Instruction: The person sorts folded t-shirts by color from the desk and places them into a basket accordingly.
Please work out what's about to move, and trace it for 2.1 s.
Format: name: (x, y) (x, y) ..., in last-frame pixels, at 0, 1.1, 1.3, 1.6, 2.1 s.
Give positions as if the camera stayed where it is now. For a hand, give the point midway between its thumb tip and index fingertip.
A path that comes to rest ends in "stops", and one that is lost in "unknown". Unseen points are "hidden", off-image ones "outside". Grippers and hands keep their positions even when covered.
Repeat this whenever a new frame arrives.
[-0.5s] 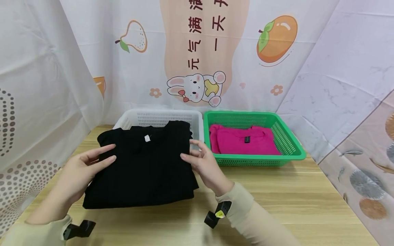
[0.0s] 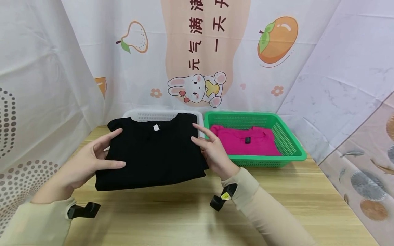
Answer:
stack of folded black t-shirts: (153, 153) (161, 128) (162, 127) (162, 129) hidden
left hand: (119, 145) (131, 119) stops
right hand: (191, 131) (191, 120) (190, 120) (189, 123) unknown

